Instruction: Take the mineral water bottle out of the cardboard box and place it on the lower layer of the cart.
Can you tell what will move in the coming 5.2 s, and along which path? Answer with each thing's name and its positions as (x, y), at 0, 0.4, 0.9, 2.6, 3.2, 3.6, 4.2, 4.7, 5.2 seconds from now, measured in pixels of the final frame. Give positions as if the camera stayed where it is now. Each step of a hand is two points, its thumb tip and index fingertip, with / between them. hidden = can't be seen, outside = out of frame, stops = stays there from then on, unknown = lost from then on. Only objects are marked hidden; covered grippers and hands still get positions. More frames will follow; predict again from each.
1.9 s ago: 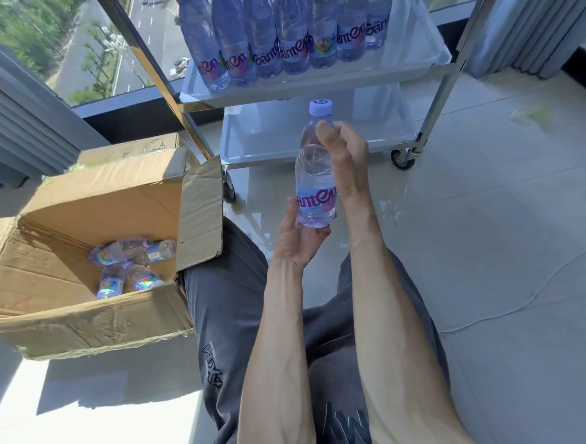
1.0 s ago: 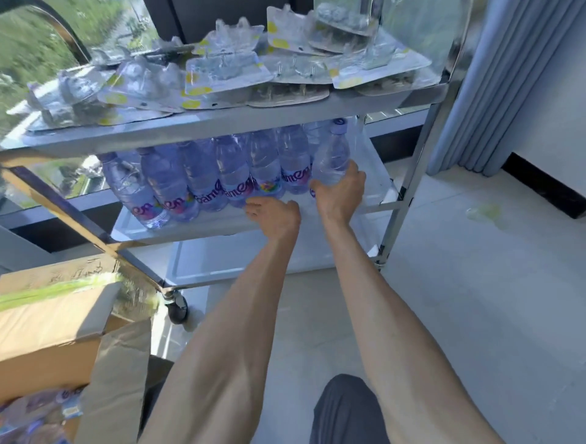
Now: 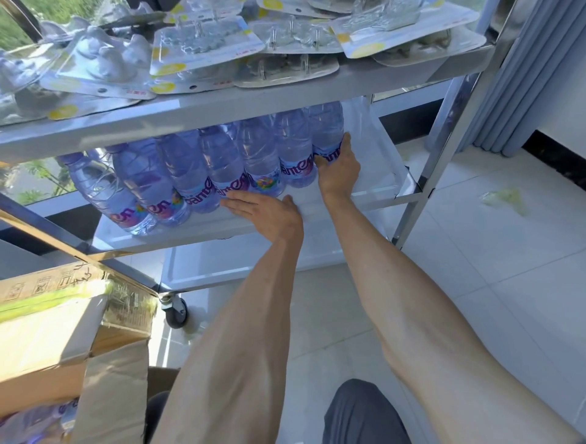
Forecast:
clear water bottle with blue label: outside outside outside hidden hidden hidden (37, 443) (39, 373) (190, 337)
left hand: (285, 191)/(228, 199) (282, 198)/(227, 199) (146, 282)/(149, 266) unknown
right hand: (317, 155)/(346, 135) (333, 201)/(347, 173) (248, 298)/(248, 276) (57, 407)/(62, 393) (56, 406)/(61, 393) (55, 410)/(61, 396) (12, 430)/(18, 414) outside/(41, 368) (104, 418)/(152, 387)

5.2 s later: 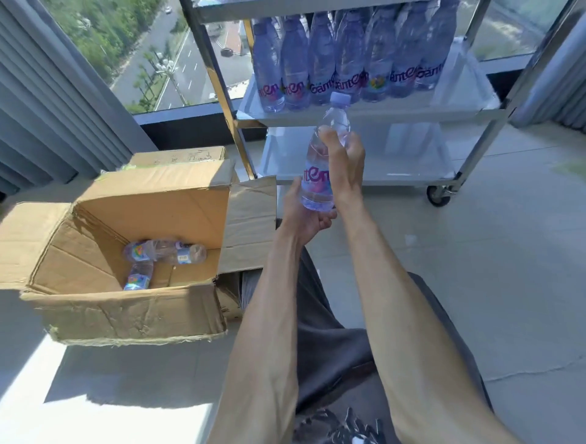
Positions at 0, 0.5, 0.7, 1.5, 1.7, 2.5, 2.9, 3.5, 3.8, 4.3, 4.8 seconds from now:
clear water bottle with blue label: (324, 156) (344, 161) (350, 159) (451, 73) (443, 63) (427, 59) (425, 66) (430, 68) (430, 68) hidden hidden
left hand: (303, 176)/(336, 186) (346, 185)/(352, 178) (330, 176)/(366, 193) (392, 90)/(368, 89) (400, 85)/(356, 93) (399, 98)/(366, 79) (399, 99)/(366, 79) (247, 137)/(249, 135) (173, 213)/(174, 211) (174, 264)/(159, 272) (184, 286)/(179, 293)
right hand: (322, 127)/(327, 143) (336, 108)/(342, 126) (350, 110)/(355, 121) (436, 74)/(465, 69) (428, 70)/(459, 59) (425, 61)/(456, 40) (421, 81)/(445, 61) (306, 130)/(302, 123) (195, 179)/(191, 174) (192, 250)/(197, 248) (190, 254)/(190, 248)

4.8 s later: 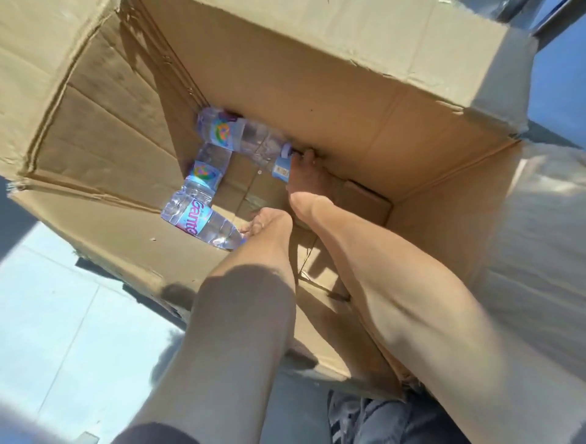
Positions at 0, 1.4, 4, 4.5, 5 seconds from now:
clear water bottle with blue label: (286, 167) (296, 239) outside outside outside
clear water bottle with blue label: (240, 136) (246, 197) outside outside outside
left hand: (272, 221)/(260, 221) (267, 190)/(243, 205) outside outside outside
right hand: (297, 174)/(298, 161) (278, 240)/(307, 232) outside outside outside

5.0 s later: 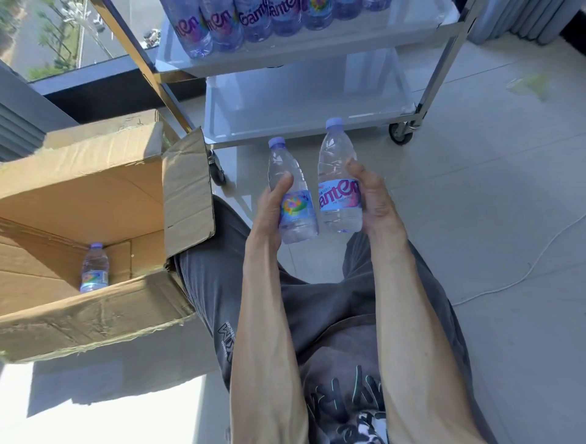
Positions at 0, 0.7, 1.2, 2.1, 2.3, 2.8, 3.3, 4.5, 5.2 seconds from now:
clear water bottle with blue label: (339, 178) (342, 186) (339, 188) outside outside outside outside outside outside
clear water bottle with blue label: (291, 192) (303, 193) (300, 191) outside outside outside outside outside outside
left hand: (300, 176)/(300, 183) (303, 178)/(318, 187) (306, 180)/(308, 188) outside outside outside outside outside outside
right hand: (337, 164)/(327, 169) (340, 167)/(329, 177) (334, 177)/(332, 184) (383, 3)/outside outside outside outside outside outside

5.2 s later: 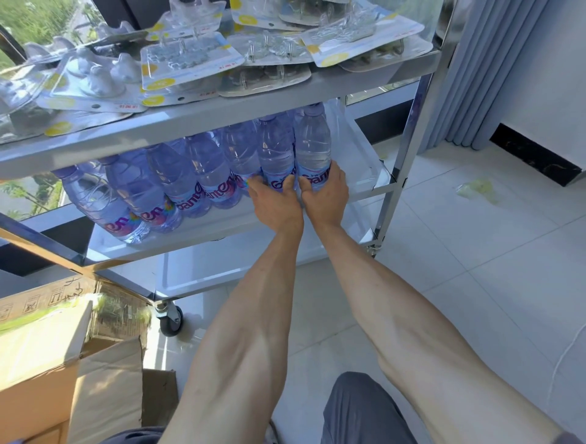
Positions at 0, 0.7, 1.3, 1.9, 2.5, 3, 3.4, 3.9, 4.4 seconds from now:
left hand: (289, 176)/(264, 178) (287, 177)/(269, 182) (252, 212)/(253, 212) (34, 420)/(37, 402) outside outside outside outside outside
right hand: (301, 178)/(325, 163) (306, 169)/(323, 144) (311, 217)/(320, 188) (91, 350)/(84, 341) outside outside outside outside outside

